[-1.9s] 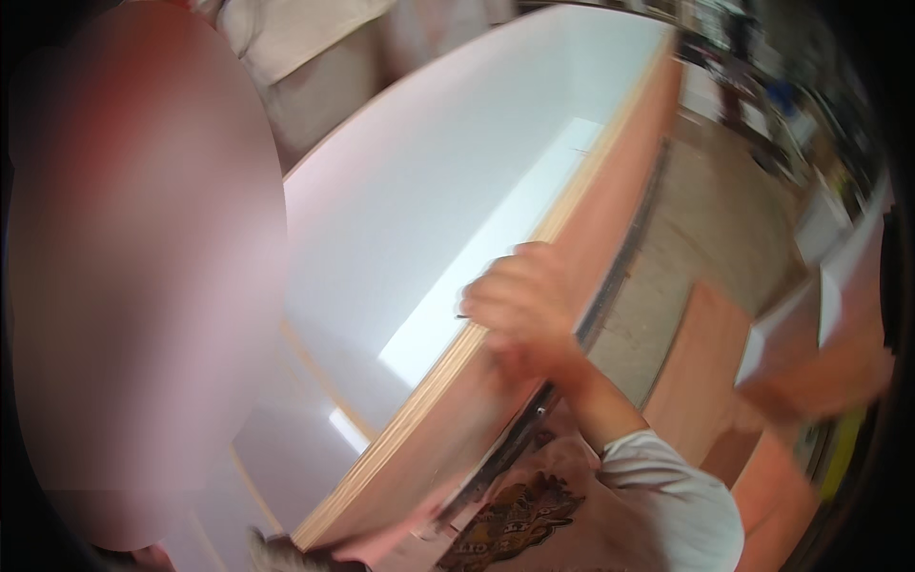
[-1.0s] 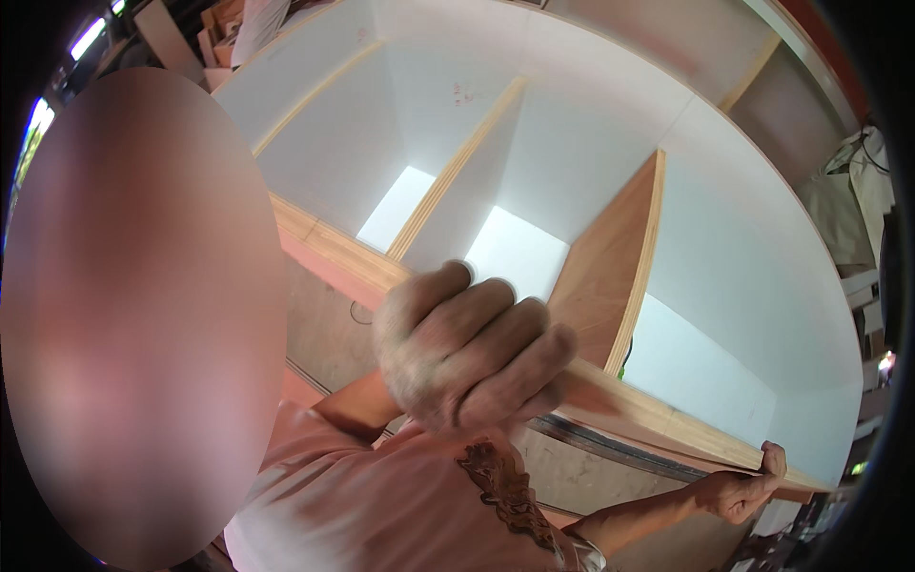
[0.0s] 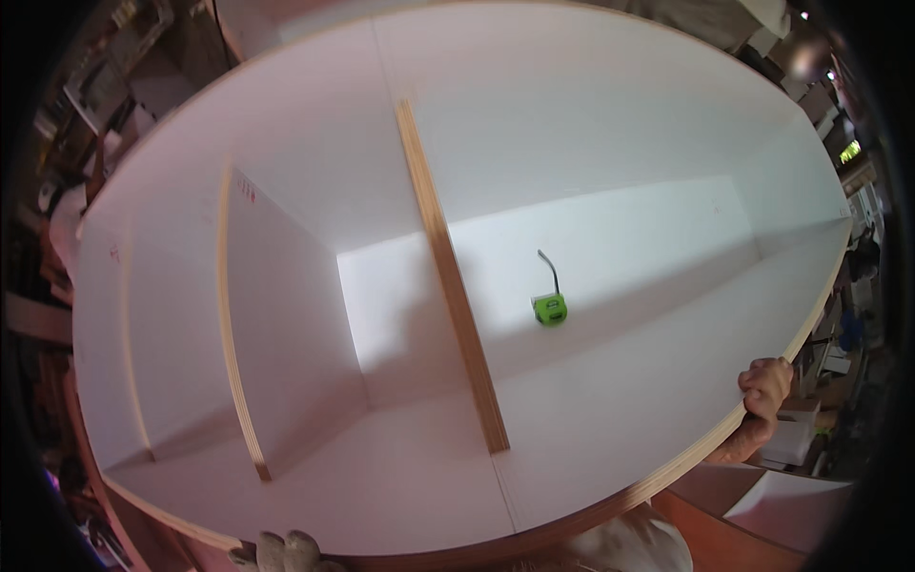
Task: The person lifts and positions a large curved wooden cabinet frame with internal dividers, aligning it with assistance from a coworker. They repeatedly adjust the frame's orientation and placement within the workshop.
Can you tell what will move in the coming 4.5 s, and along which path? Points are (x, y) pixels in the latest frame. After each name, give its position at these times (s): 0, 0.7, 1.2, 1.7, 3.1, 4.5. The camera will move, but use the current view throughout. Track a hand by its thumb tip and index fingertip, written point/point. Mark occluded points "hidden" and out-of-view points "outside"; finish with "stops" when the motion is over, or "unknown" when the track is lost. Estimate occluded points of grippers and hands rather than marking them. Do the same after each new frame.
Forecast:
large plywood cabinet frame with white interior and dividers: (457, 300) (504, 287) (446, 300) (423, 292) (389, 306) (498, 267)
left hand: (345, 543)/(327, 526) (353, 565)/(318, 531) (338, 542)/(325, 533) (342, 550)/(326, 557) (344, 551)/(337, 543) (333, 543)/(319, 520)
right hand: (731, 432)/(750, 392) (756, 415)/(730, 396) (760, 419)/(738, 391) (759, 418)/(738, 389) (733, 413)/(748, 378) (758, 409)/(734, 389)

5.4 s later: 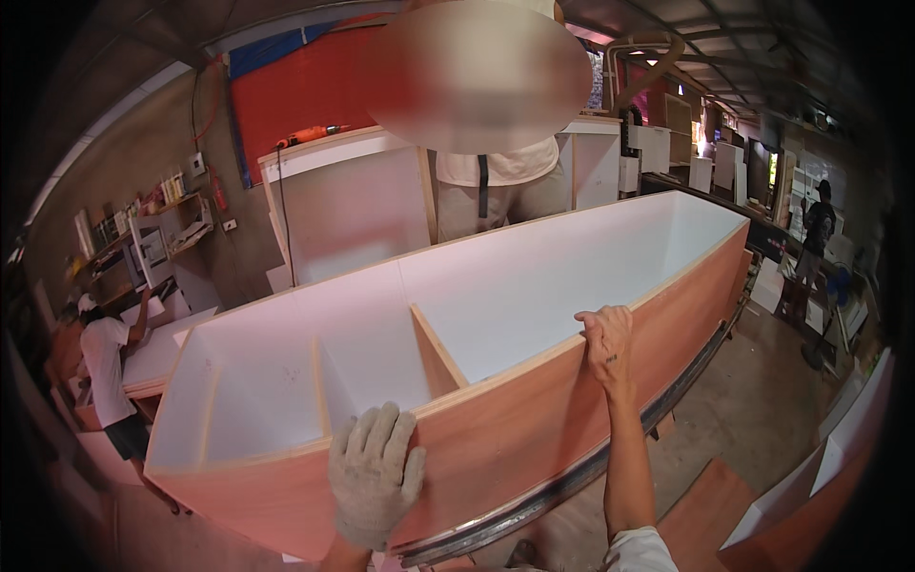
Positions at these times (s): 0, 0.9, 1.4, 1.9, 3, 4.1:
large plywood cabinet frame with white interior and dividers: (465, 379) (429, 427) (427, 420) (446, 426) (419, 383) (419, 383)
left hand: (414, 449)/(401, 421) (290, 446)/(270, 450) (286, 443)/(262, 434) (273, 441)/(256, 429) (319, 507)/(295, 493) outside
right hand: (589, 317)/(585, 324) (586, 306)/(585, 321) (593, 307)/(588, 318) (584, 309)/(584, 315) (383, 543)/(373, 517) unknown

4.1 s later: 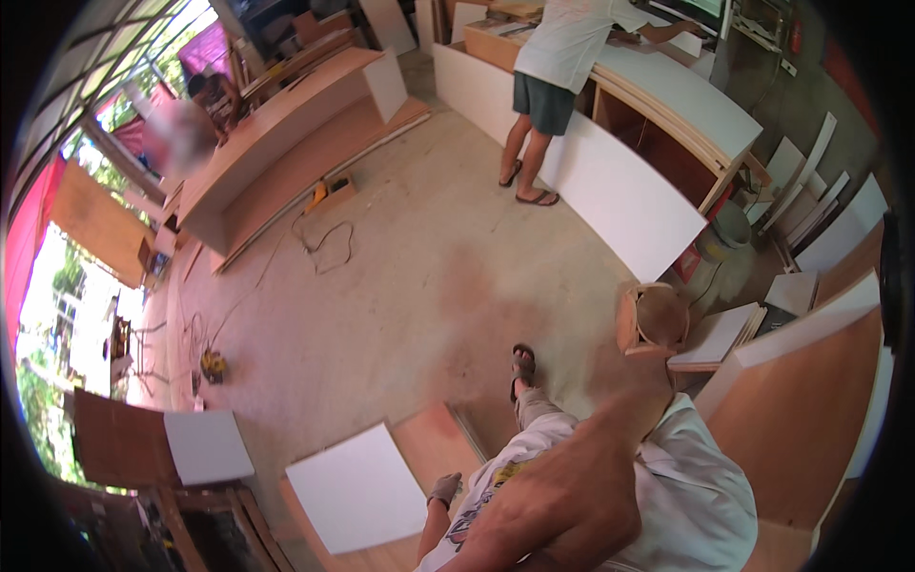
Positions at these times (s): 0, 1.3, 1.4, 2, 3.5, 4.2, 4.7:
left hand: (460, 477)/(461, 481) (346, 230)/(350, 236) (345, 220)/(348, 226) (335, 205)/(339, 211) (345, 80)/(331, 86) (361, 61)/(351, 65) (362, 62)/(352, 66)
right hand: outside (349, 140)/(352, 146) (348, 137)/(350, 143) (342, 117)/(347, 119) (426, 61)/(431, 64) (409, 20)/(411, 22) (443, 39)/(444, 40)

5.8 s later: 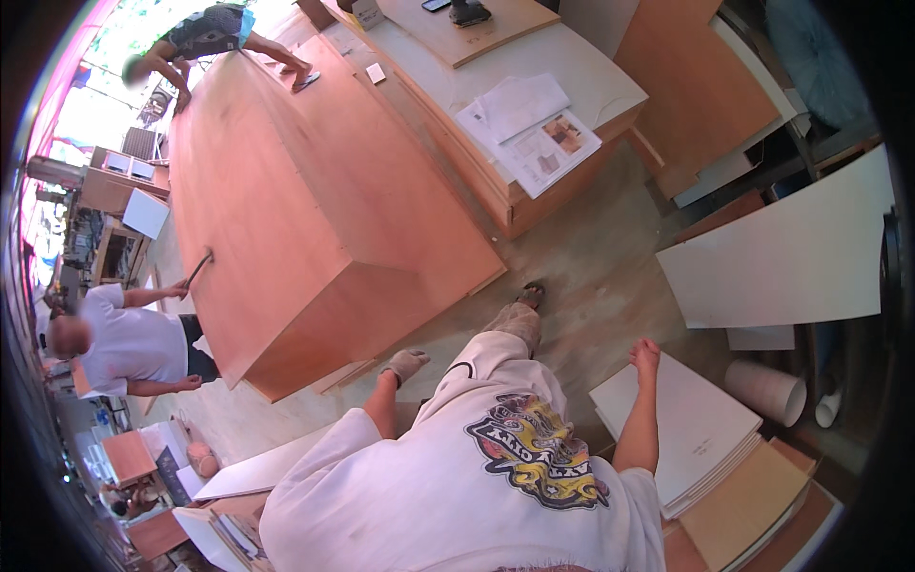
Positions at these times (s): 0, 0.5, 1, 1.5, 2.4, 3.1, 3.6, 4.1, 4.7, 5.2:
left hand: (427, 359)/(426, 352) (486, 282)/(491, 277) (533, 264)/(526, 266) (627, 318)/(617, 325) (606, 397)/(602, 398) (644, 385)/(644, 382) (506, 431)/(510, 426) (423, 424)/(427, 421) (441, 478)/(443, 479) (340, 457)/(346, 456)
right hand: (636, 339)/(635, 336) (646, 309)/(642, 312) (669, 238)/(664, 240) (670, 167)/(672, 170) (526, 302)/(536, 298) (570, 258)/(569, 253) (506, 296)/(508, 295) (312, 393)/(299, 396) (339, 395)/(341, 386) (283, 356)/(285, 350)

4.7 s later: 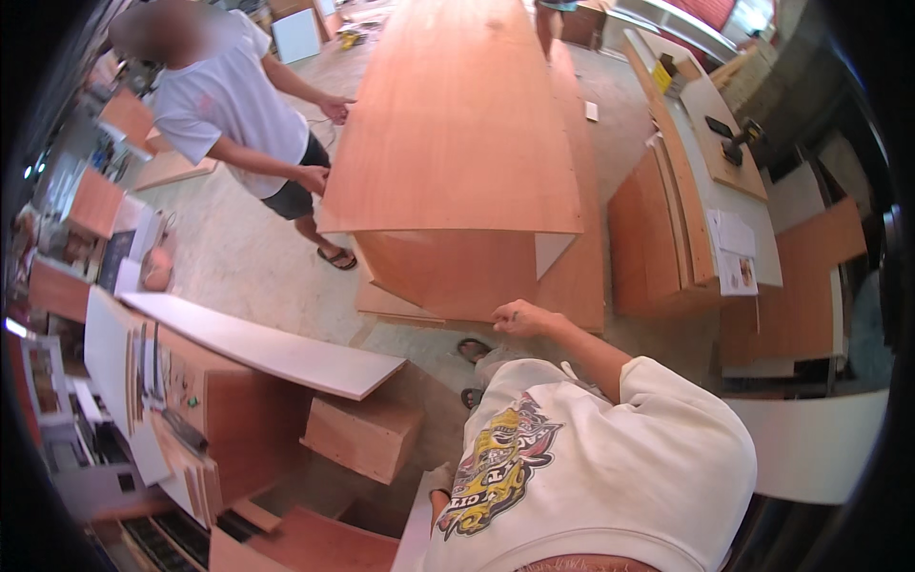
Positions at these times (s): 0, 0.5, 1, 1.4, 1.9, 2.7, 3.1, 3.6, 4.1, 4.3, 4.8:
left hand: (453, 467)/(451, 468) (378, 381)/(379, 384) (342, 354)/(346, 361) (330, 360)/(333, 364) (256, 326)/(260, 332) (235, 281)/(237, 280) (218, 248)/(220, 253) (203, 229)/(208, 232) (185, 215)/(190, 221) (177, 214)/(181, 216) (169, 223)/(173, 225)
right hand: (499, 326)/(496, 319) (447, 246)/(447, 242) (438, 219)/(441, 215) (437, 210)/(442, 202) (370, 226)/(382, 215) (286, 215)/(292, 215) (253, 166)/(257, 165) (226, 142)/(229, 144) (222, 154)/(225, 155) (209, 157)/(211, 157) (156, 174)/(158, 176)

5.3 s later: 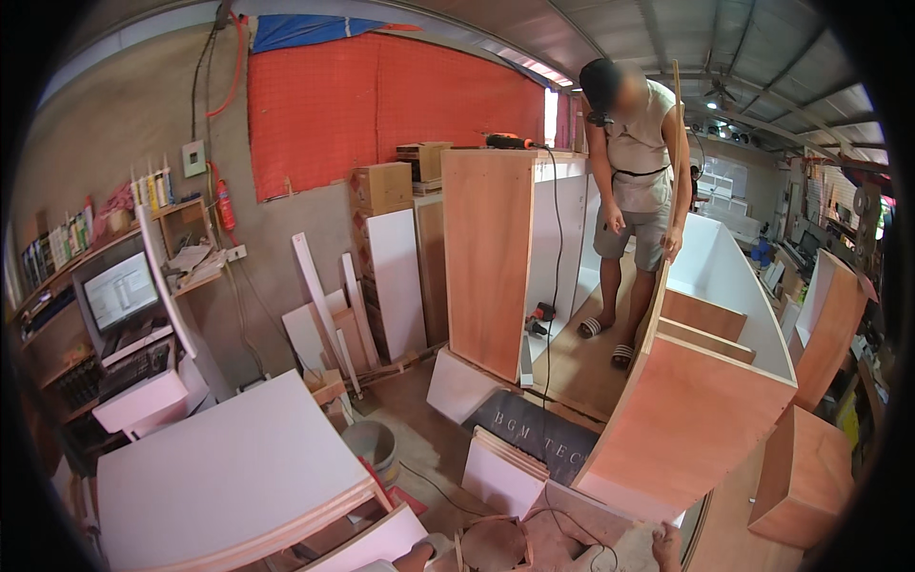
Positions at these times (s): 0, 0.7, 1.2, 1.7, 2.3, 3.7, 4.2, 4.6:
left hand: (450, 547)/(445, 550) outside outside outside outside outside outside outside
right hand: (658, 529)/(663, 523) (754, 391)/(772, 368) (761, 384)/(773, 361) (777, 384)/(794, 359) (786, 395)/(804, 375) (692, 537)/(689, 516) outside (735, 538)/(732, 541)

